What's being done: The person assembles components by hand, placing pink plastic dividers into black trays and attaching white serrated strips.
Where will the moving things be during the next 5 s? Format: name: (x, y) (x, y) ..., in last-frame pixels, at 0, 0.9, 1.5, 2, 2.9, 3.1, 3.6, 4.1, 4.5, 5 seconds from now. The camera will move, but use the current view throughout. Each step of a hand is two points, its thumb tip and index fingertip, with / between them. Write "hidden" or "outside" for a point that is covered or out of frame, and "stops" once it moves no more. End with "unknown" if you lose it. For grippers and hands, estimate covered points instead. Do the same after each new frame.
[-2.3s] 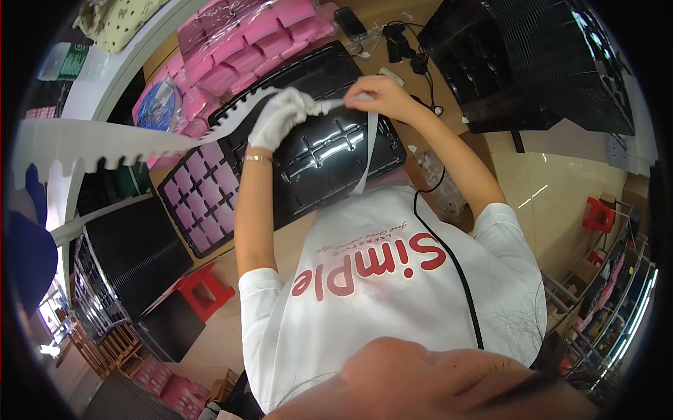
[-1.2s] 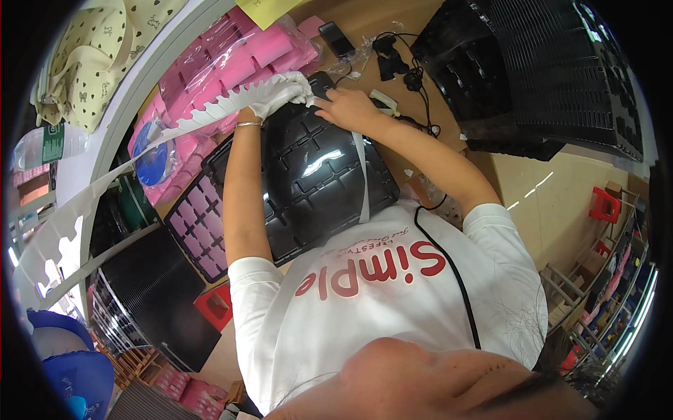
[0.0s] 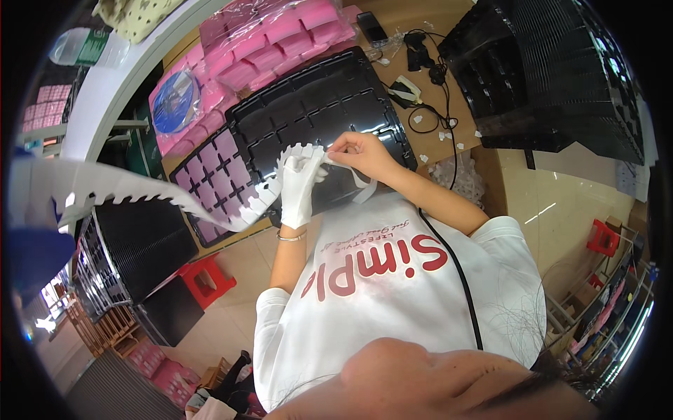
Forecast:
white serrated adhesive strip: (237, 222) (268, 136) (234, 166) (224, 202) (169, 130) (209, 104) (210, 175) (204, 211) (221, 152) (221, 152)
pink divider sheet: hidden hidden hidden hidden hidden hidden hidden (253, 51) (265, 41) (285, 69)
clear plastic bag: (268, 31) (268, 31) (268, 31) (268, 31) (250, 28) (257, 32) (258, 31) (256, 26) (257, 21) (265, 25)
small white adhesive tab: (329, 150) (389, 145) (462, 149) hidden hidden hidden hidden hidden hidden hidden
left hand: (315, 155)/(315, 155) (322, 175)/(320, 176) (268, 211)/(265, 209) (276, 236)/(291, 240) (275, 102)/(273, 87) (289, 118)/(275, 114) (253, 179)/(273, 185) (271, 217)/(268, 219) (281, 57)/(280, 37) (215, 124)/(230, 107)
right hand: (331, 156)/(330, 152) (391, 141)/(394, 137) (464, 148)/(470, 148) (364, 68)/(368, 63) (264, 18)/(268, 15) (277, 31)/(281, 27) (286, 39)/(291, 34) (284, 30)/(286, 25) (276, 30)/(277, 24) (353, 61)/(354, 58)

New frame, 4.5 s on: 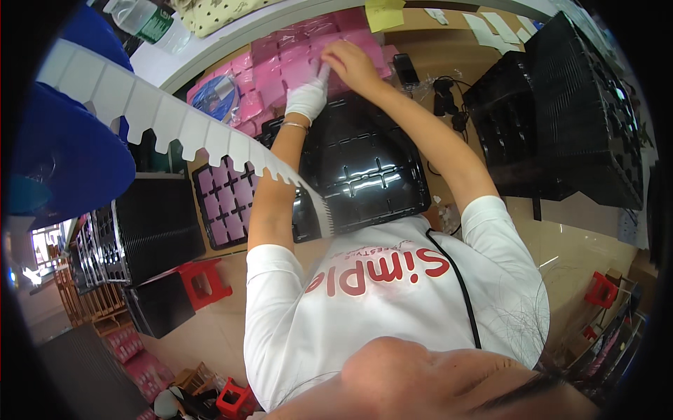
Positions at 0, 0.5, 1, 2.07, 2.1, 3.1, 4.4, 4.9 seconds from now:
black plastic tray: (355, 168) (355, 168) (355, 168) (355, 168) (355, 168) (344, 162) (238, 194) (238, 195)
pink divider sheet: (310, 65) (325, 95) (336, 140) (345, 158) (345, 158) (345, 158) (237, 193) (236, 194)
left hand: (323, 83)/(324, 64) (252, 132)/(267, 120) (297, 194)/(295, 209) (274, 191)/(259, 193) (267, 184)/(253, 184) (295, 218)/(287, 214) (291, 201)/(281, 182) (285, 190)/(274, 177)
right hand: (325, 58)/(326, 52) (387, 99)/(388, 95) (402, 167)/(405, 163) (421, 154)/(428, 144) (422, 144)/(429, 134) (419, 184)/(419, 164) (430, 176)/(435, 155) (397, 168)/(395, 148)

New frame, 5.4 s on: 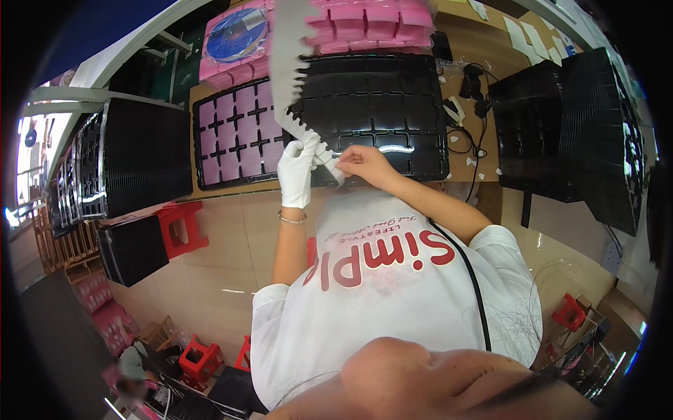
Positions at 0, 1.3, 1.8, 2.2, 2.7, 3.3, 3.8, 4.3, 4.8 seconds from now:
white serrated adhesive strip: (284, 100) (295, 82) (306, 95) (296, 110) (289, 120) (361, 132) (323, 78) (328, 72) (328, 78)
small white adhesive tab: hidden hidden hidden hidden hidden hidden (372, 121) (412, 74) hidden
left hand: (316, 139)/(317, 144) (291, 134)/(292, 139) (290, 146)/(289, 152) (293, 160)/(292, 162) (289, 170)/(287, 172) (316, 150)/(316, 153) (338, 120)/(337, 123) (353, 126)/(350, 136) (360, 125)/(357, 131)
right hand: (336, 167)/(336, 163) (314, 76)/(317, 73) (325, 116)/(318, 119) (315, 164)/(317, 160) (318, 151)/(319, 146) (333, 151)/(328, 150) (376, 121)/(380, 119) (414, 72)/(418, 69) (400, 117)/(396, 114)

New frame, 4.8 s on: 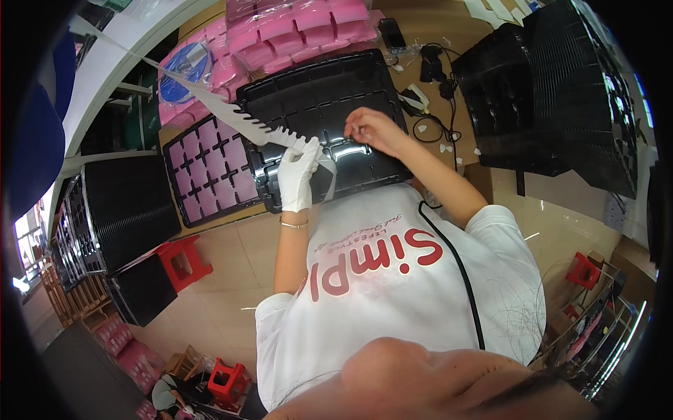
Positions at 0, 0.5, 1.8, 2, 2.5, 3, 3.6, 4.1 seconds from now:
white serrated adhesive strip: (242, 123) (278, 110) (174, 239) (177, 248) (215, 303) (193, 154) stops
pink divider sheet: hidden hidden hidden hidden hidden (287, 34) (279, 42) (303, 62)
clear plastic bag: (294, 19) (294, 19) (294, 19) (294, 19) (283, 14) (277, 17) (294, 14) (294, 17)
left hand: (314, 140)/(313, 147) (318, 141)/(320, 148) (272, 223)/(271, 218) (283, 237)/(282, 233) (282, 242)/(275, 234) (298, 84)/(294, 80) (286, 45)/(285, 33) (214, 101)/(233, 86)
right hand: (355, 122)/(350, 119) (343, 172)/(347, 168) (468, 179)/(476, 179) (417, 98)/(422, 93) (309, 22)/(311, 13) (298, 24)/(299, 18) (294, 46)/(299, 40) (363, 73)/(362, 69)

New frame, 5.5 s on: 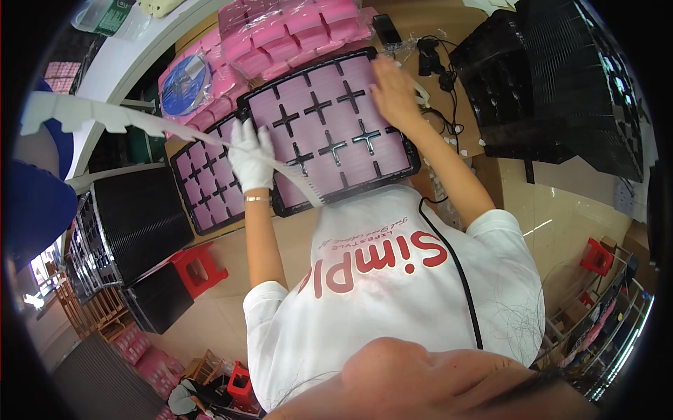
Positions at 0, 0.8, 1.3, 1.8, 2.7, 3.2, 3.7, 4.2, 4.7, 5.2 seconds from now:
white serrated adhesive strip: (231, 146) (231, 146) (231, 146) (231, 146) (231, 146) (231, 146) (249, 175) (225, 177) (219, 175) (220, 167)
black plastic tray: (330, 128) (326, 130) (319, 137) (218, 172) stops
pink divider sheet: (328, 126) (327, 127) (321, 132) (218, 170) stops
small white adhesive tab: hidden hidden hidden hidden hidden hidden hidden (302, 199) (269, 131) hidden
left hand: (263, 128)/(246, 118) (282, 197)/(270, 187) (273, 188)/(273, 193) (190, 229)/(189, 230) (272, 169)/(259, 151) (250, 169)/(257, 159) (265, 177)/(265, 173) (277, 184)/(283, 186) (262, 181)/(270, 183) (265, 179)/(273, 181)
right hand: (374, 85)/(375, 63) (408, 162)/(402, 140) (201, 414)/(187, 395) outside (314, 255)/(304, 244) (349, 147)/(345, 147) (321, 201)/(315, 190) (306, 203)/(306, 200) (273, 129)/(274, 124) (267, 100)/(267, 94)

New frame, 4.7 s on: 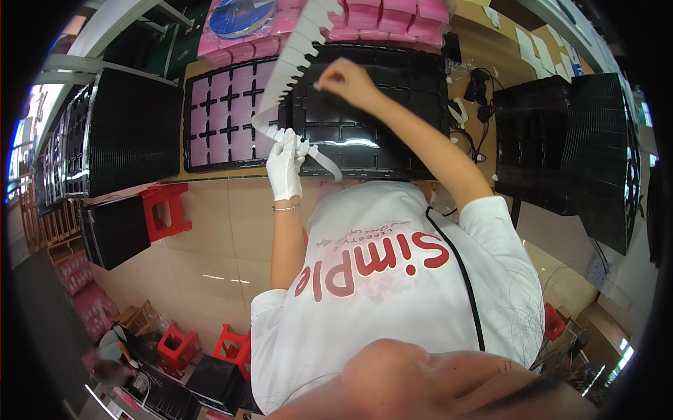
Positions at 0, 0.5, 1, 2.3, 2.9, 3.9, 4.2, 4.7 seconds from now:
white serrated adhesive strip: (273, 94) (276, 87) (260, 110) (254, 135) (331, 136) (379, 128) (371, 110) (327, 75)
small white adhesive tab: hidden hidden hidden hidden hidden hidden (344, 145) (427, 71)
left hand: (289, 132)/(295, 137) (292, 131)/(298, 137) (293, 143)/(298, 148) (290, 153)/(294, 152) (295, 144)/(296, 143) (322, 129)/(321, 127) (339, 132)/(337, 134) (346, 129)/(343, 137)
right hand: (321, 85)/(324, 82) (319, 59)/(321, 53) (327, 124)/(323, 128) (319, 160)/(313, 157) (334, 155)/(327, 152) (335, 141)/(336, 139) (347, 145)/(352, 142) (430, 73)/(426, 70)

